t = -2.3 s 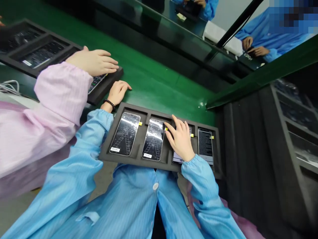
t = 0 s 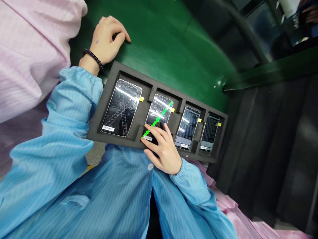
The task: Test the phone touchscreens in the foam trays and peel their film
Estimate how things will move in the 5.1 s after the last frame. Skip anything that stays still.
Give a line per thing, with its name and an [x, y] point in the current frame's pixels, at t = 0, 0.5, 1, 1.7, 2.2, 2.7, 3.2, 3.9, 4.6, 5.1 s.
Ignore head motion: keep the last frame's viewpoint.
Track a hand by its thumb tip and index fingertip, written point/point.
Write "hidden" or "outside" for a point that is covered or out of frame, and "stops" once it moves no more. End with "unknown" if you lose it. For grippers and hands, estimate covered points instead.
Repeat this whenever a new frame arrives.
right hand: [146, 150]/[141, 141] [165, 106]/[160, 98] [158, 107]/[156, 98] [160, 127]/[157, 119] [161, 142]/[158, 133] [162, 152]/[159, 146] [148, 117]/[143, 109] [144, 100]/[142, 90] [135, 110]/[134, 100] [124, 123]/[122, 112]

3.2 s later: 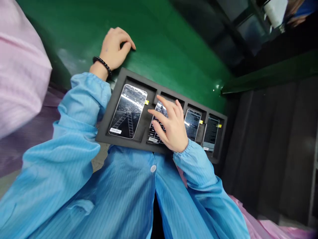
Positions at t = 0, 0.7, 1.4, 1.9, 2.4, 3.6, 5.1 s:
left hand: [131, 45]/[137, 52] [134, 46]/[139, 53] [133, 46]/[138, 54] [131, 46]/[138, 51] [131, 45]/[138, 51] [132, 46]/[140, 52] [127, 40]/[133, 53]
right hand: [153, 119]/[149, 112] [149, 104]/[147, 94] [141, 113]/[139, 104] [130, 126]/[128, 116] [118, 141]/[115, 131] [129, 94]/[127, 88] [134, 142]/[130, 132]

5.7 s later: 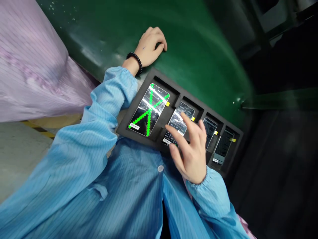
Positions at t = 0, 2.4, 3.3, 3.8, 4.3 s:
left hand: [162, 39]/[157, 57] [157, 124]/[162, 104] [126, 113]/[126, 101] [133, 122]/[125, 104] [132, 121]/[126, 104]
right hand: [170, 143]/[164, 129] [189, 129]/[189, 118] [182, 153]/[179, 142] [166, 154]/[165, 141] [164, 153]/[163, 139]

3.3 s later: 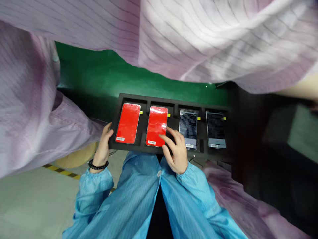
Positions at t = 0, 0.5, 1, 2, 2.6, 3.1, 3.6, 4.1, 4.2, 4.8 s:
smartphone with yellow-tabbed film: [157, 126] [157, 126] [157, 126] [157, 126] [157, 126] [157, 127] [157, 126] [166, 166] [166, 168] [169, 168]
left hand: [111, 130]/[113, 123] [120, 135]/[112, 125] [119, 135]/[112, 124] [114, 134]/[113, 125] [111, 120]/[111, 112] [162, 110]/[158, 111] [158, 117]/[161, 111] [165, 147]/[169, 135] [166, 150]/[171, 137] [167, 154]/[171, 141]
right hand: [163, 146]/[158, 137] [151, 152]/[148, 142] [150, 153]/[146, 141] [151, 152]/[147, 137] [172, 135]/[168, 121] [180, 123]/[175, 118] [191, 126]/[182, 127] [196, 164]/[191, 161] [198, 172]/[192, 166] [201, 192]/[190, 179]

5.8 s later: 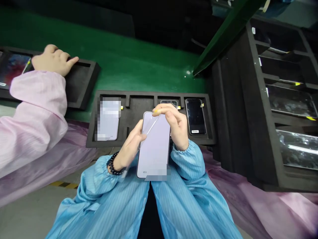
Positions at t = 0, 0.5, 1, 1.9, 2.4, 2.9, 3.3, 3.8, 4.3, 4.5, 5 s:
smartphone with yellow-tabbed film: [108, 120] [108, 120] [108, 120] [111, 121] [105, 125] [139, 137] [143, 145] [145, 149] [155, 139] [155, 147] [157, 149]
smartphone with yellow-tabbed film: [154, 145] [155, 147] [153, 145] [143, 120] stops
left hand: [150, 132]/[155, 119] [148, 134]/[153, 119] [145, 133]/[154, 121] [110, 102]/[112, 101] [101, 112]/[101, 104] [133, 125]/[131, 113] [137, 131]/[136, 116] [133, 140]/[133, 120] [154, 132]/[153, 121] [150, 131]/[153, 125] [149, 133]/[151, 122]
right hand: [164, 111]/[153, 118] [173, 116]/[149, 112] [159, 114]/[148, 109] [186, 114]/[176, 111] [185, 113]/[173, 113] [163, 120]/[160, 123] [157, 145]/[160, 145] [163, 161]/[162, 157] [155, 120]/[159, 130] [169, 111]/[156, 120] [176, 105]/[153, 117]

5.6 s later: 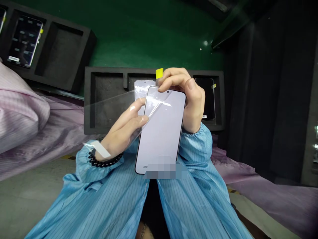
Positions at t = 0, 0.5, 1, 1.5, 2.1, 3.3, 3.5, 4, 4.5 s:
smartphone with yellow-tabbed film: [160, 131] [99, 104] [114, 100] stops
left hand: [154, 114]/[157, 101] [90, 93]/[91, 86] [84, 110]/[77, 100] [107, 116]/[96, 107] [97, 113]/[95, 106] [102, 113]/[94, 105] [105, 114]/[93, 105] [103, 114]/[93, 105] [97, 112]/[93, 105]
right hand: [186, 76]/[156, 92] [204, 108]/[186, 112] [158, 123]/[148, 121] [142, 132]/[138, 120] [142, 132]/[137, 117] [144, 131]/[137, 116] stops

